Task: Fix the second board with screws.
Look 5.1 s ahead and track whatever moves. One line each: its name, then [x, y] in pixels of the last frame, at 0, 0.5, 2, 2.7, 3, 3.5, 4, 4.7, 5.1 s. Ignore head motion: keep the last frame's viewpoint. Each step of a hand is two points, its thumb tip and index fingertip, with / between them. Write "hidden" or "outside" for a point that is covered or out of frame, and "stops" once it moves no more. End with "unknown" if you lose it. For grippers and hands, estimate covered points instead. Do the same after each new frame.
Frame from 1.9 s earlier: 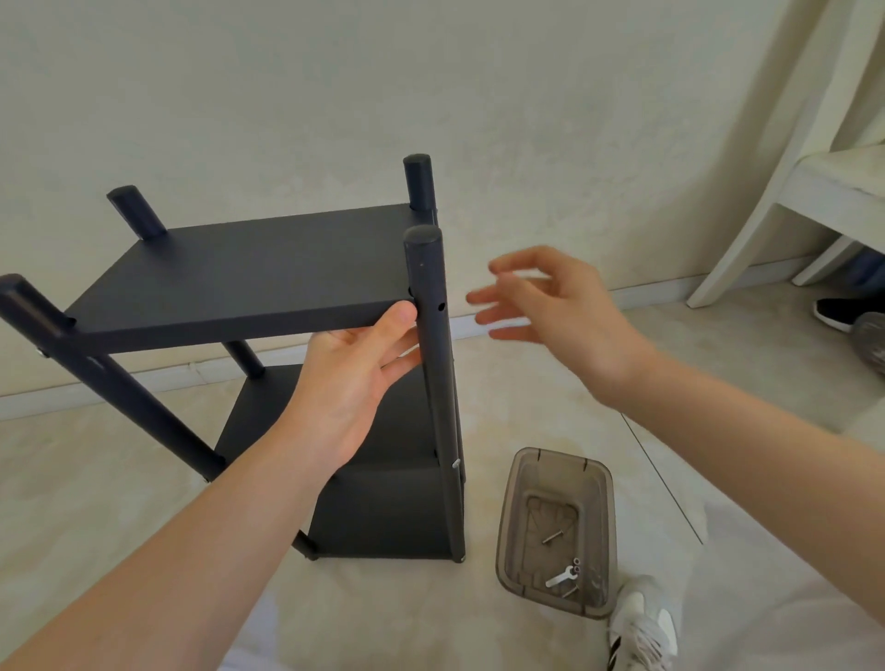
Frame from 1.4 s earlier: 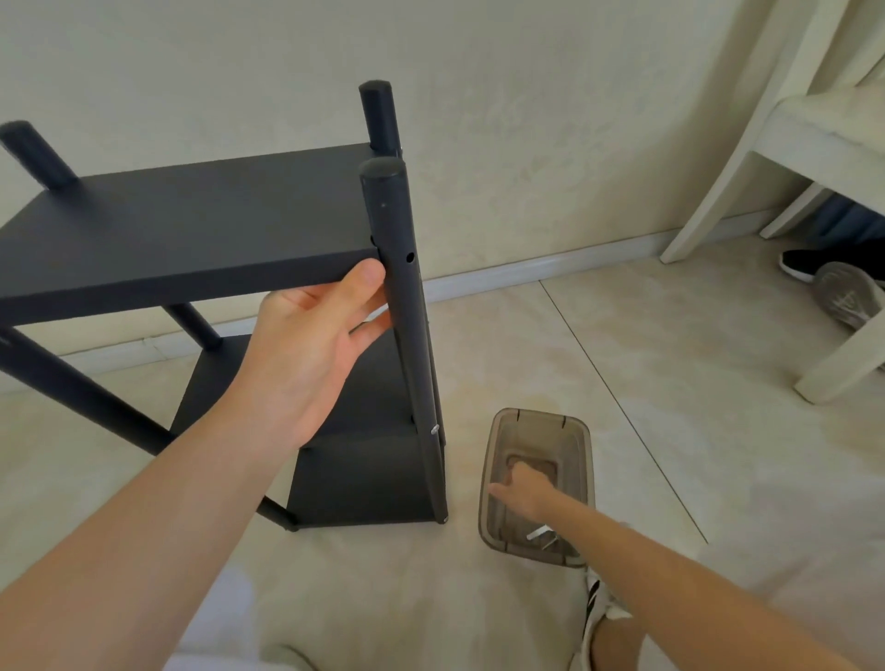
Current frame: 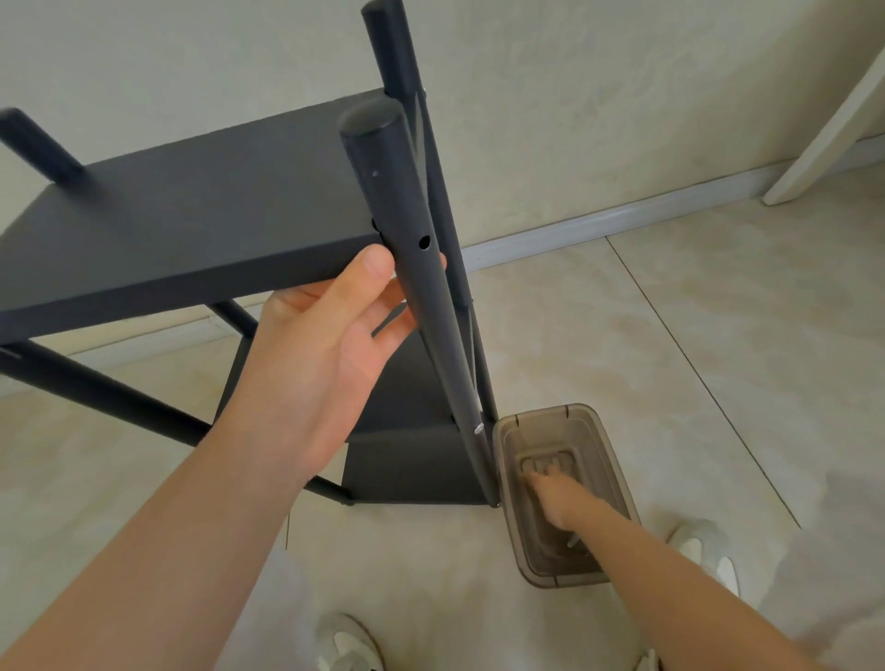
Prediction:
black three-tier shelf rack: [277, 291] [295, 274] [235, 351] [230, 344] [217, 348] [214, 354] [213, 357] [219, 356] [221, 354]
silver screw: hidden hidden [459, 267] [449, 251] [443, 249] [439, 247] [428, 243] [424, 241] [419, 233]
left hand: [393, 252]/[407, 216] [390, 256]/[398, 261] [383, 255]/[405, 230] [386, 251]/[407, 227] [385, 250]/[403, 219] [383, 250]/[408, 215] [382, 249]/[402, 220] [368, 234]/[402, 216] [374, 230]/[398, 214]
right hand: [543, 500]/[524, 469] [556, 497]/[548, 462] [489, 268]/[464, 260] [455, 272]/[454, 256] [437, 262]/[433, 246] [428, 261]/[427, 245] [417, 252]/[426, 246] [431, 232]/[420, 236] [413, 216]/[427, 210]

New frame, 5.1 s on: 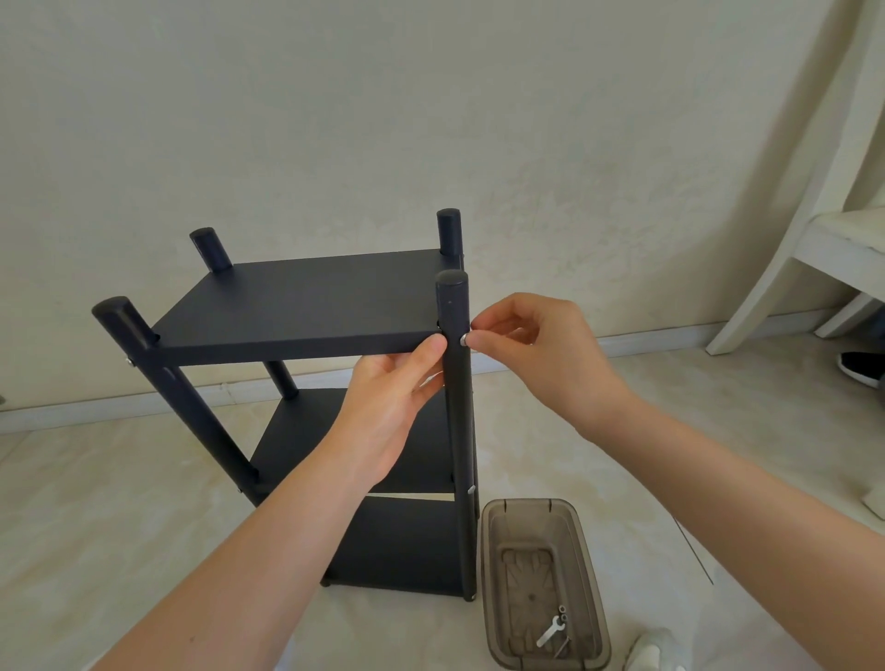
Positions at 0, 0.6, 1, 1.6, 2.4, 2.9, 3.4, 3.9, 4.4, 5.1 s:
black three-tier shelf rack: [329, 394] [333, 395] [334, 396] [330, 394] [364, 384] [385, 367] [390, 367] [385, 366] [350, 384] [328, 391]
small metal nut: [561, 609] [561, 609] [561, 609] [561, 609] hidden hidden hidden hidden [510, 480] hidden
translucent gray plastic bin: [542, 584] [542, 584] [542, 584] [542, 584] [542, 584] [542, 584] [560, 592] [572, 600] [559, 583] [559, 583]
left hand: [439, 334]/[449, 326] [471, 349]/[422, 314] [466, 338]/[442, 314] [465, 336]/[440, 306] [466, 337]/[444, 325] [466, 342]/[434, 324] [464, 335]/[442, 335] [464, 335]/[441, 336] [469, 340]/[448, 319] [456, 332]/[431, 305]
right hand: [462, 329]/[470, 327] [465, 341]/[484, 282] [472, 306]/[458, 321] [461, 303]/[440, 326] [530, 590]/[530, 600] unknown

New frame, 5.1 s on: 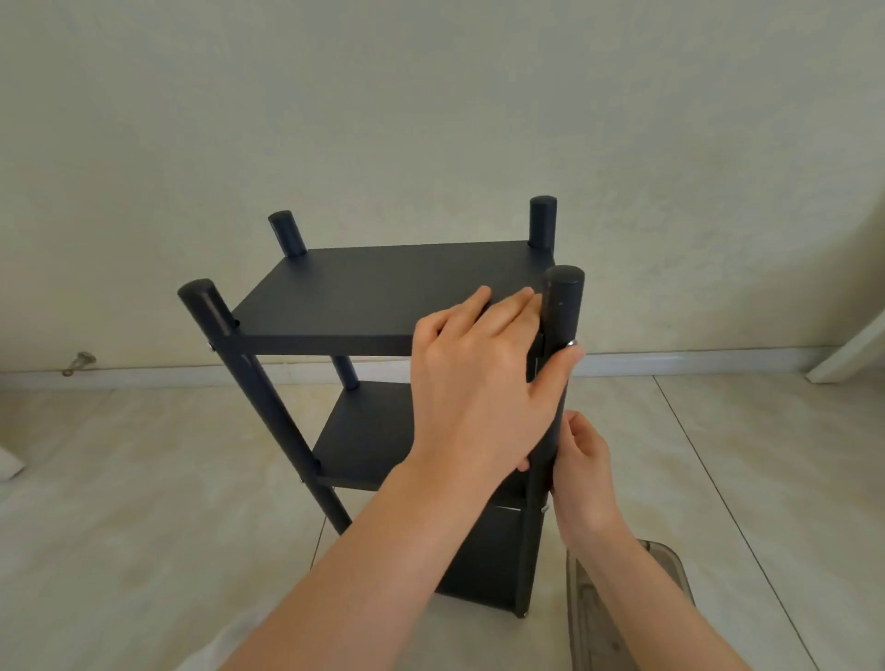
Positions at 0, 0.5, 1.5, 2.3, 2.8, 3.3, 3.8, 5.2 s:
black three-tier shelf rack: [408, 394] [321, 375] [270, 459] [378, 480] [387, 494] [386, 493] [379, 490] [352, 480]
silver screw: [571, 344] [378, 249] hidden hidden hidden hidden hidden [264, 609]
left hand: [568, 346]/[535, 311] [376, 241]/[359, 239] [106, 368]/[111, 364] [233, 560]/[220, 562] [257, 578]/[239, 581] [264, 576]/[246, 572] [269, 582]/[256, 570] [269, 603]/[241, 599]
right hand: [555, 409]/[534, 431] [422, 322]/[421, 341] [264, 358]/[278, 365] [321, 479]/[334, 474] [329, 501]/[345, 495] [339, 494]/[356, 487] [342, 494]/[353, 491] [250, 474]/[262, 482]

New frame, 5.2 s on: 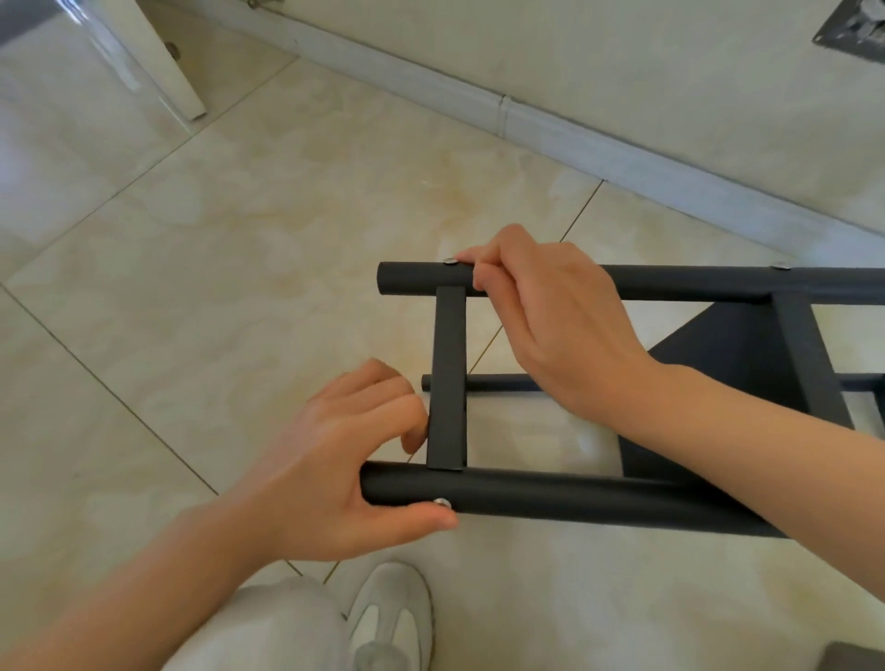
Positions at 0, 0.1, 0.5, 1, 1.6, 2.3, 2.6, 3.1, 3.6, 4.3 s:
left hand: [453, 505]/[406, 456] [456, 497]/[411, 431] [467, 483]/[463, 373] [470, 476]/[459, 375] [472, 480]/[458, 385] stops
right hand: [484, 255]/[486, 277] [483, 256]/[484, 274] [494, 275]/[497, 294] [489, 436]/[489, 450] [447, 448]/[442, 451] [441, 452]/[449, 471] [441, 449]/[454, 473] [443, 453]/[440, 467] [448, 460]/[437, 464] [449, 465]/[448, 474]

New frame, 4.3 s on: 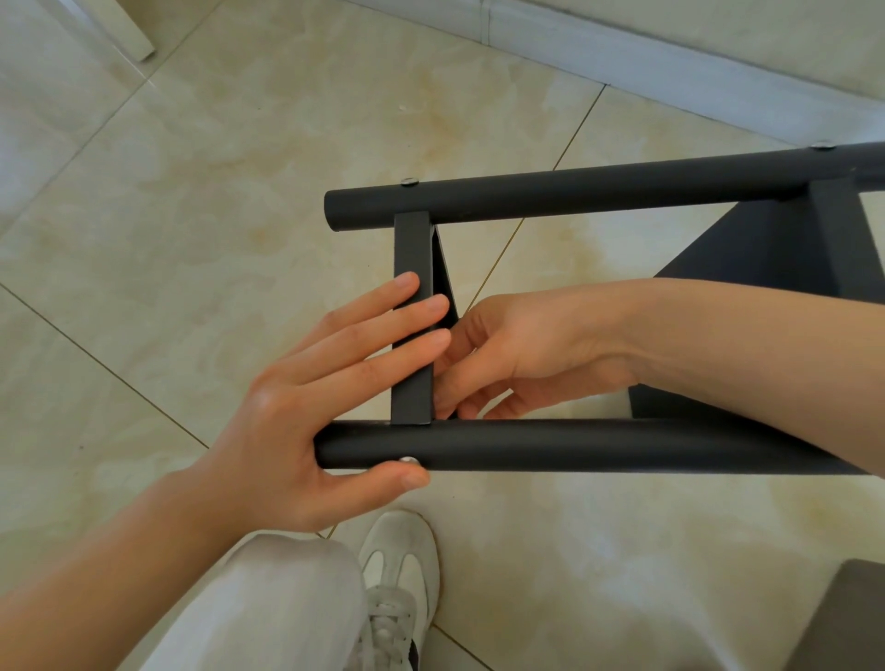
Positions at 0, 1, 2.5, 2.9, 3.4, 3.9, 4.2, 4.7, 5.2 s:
black three-tier shelf rack: [712, 311] [716, 310] [709, 311] [700, 312] [701, 311] [696, 306] [686, 306] [662, 312] [651, 312]

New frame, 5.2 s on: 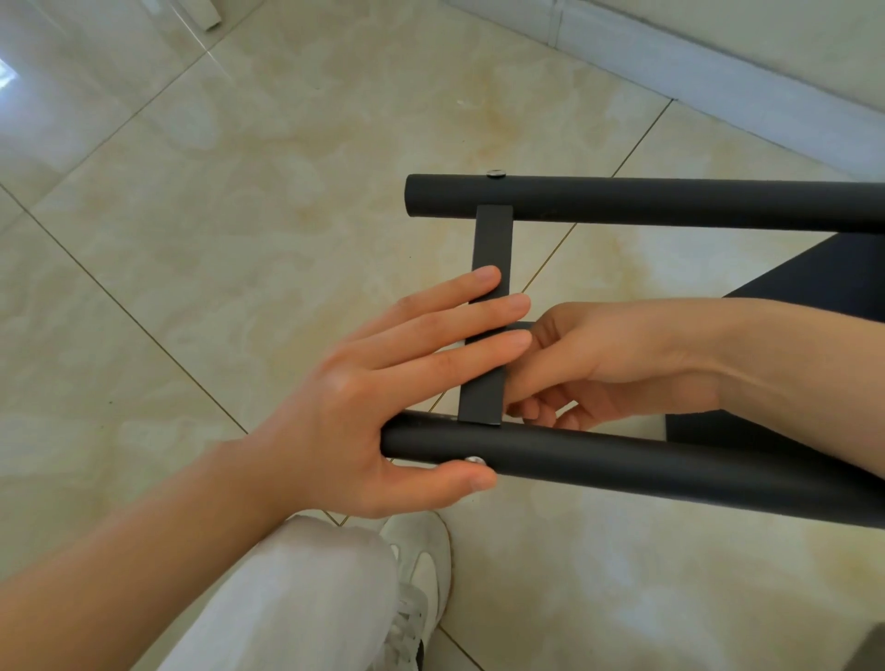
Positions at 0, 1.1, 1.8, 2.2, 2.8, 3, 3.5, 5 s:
black three-tier shelf rack: [761, 339] [785, 337] [793, 336] [793, 335] [787, 338] [791, 340] [794, 334] outside
left hand: [512, 425]/[507, 318] [515, 429]/[510, 319] [513, 423]/[510, 318] [511, 425]/[507, 318] [513, 423]/[509, 316] [515, 422]/[507, 317] [517, 422]/[508, 318] [585, 337]/[533, 167]
right hand: [482, 415]/[499, 425] [476, 412]/[487, 431] [476, 412]/[487, 429] [475, 407]/[487, 429] [489, 414]/[476, 419] [487, 410]/[473, 420] [483, 399]/[472, 422] outside/[813, 315]

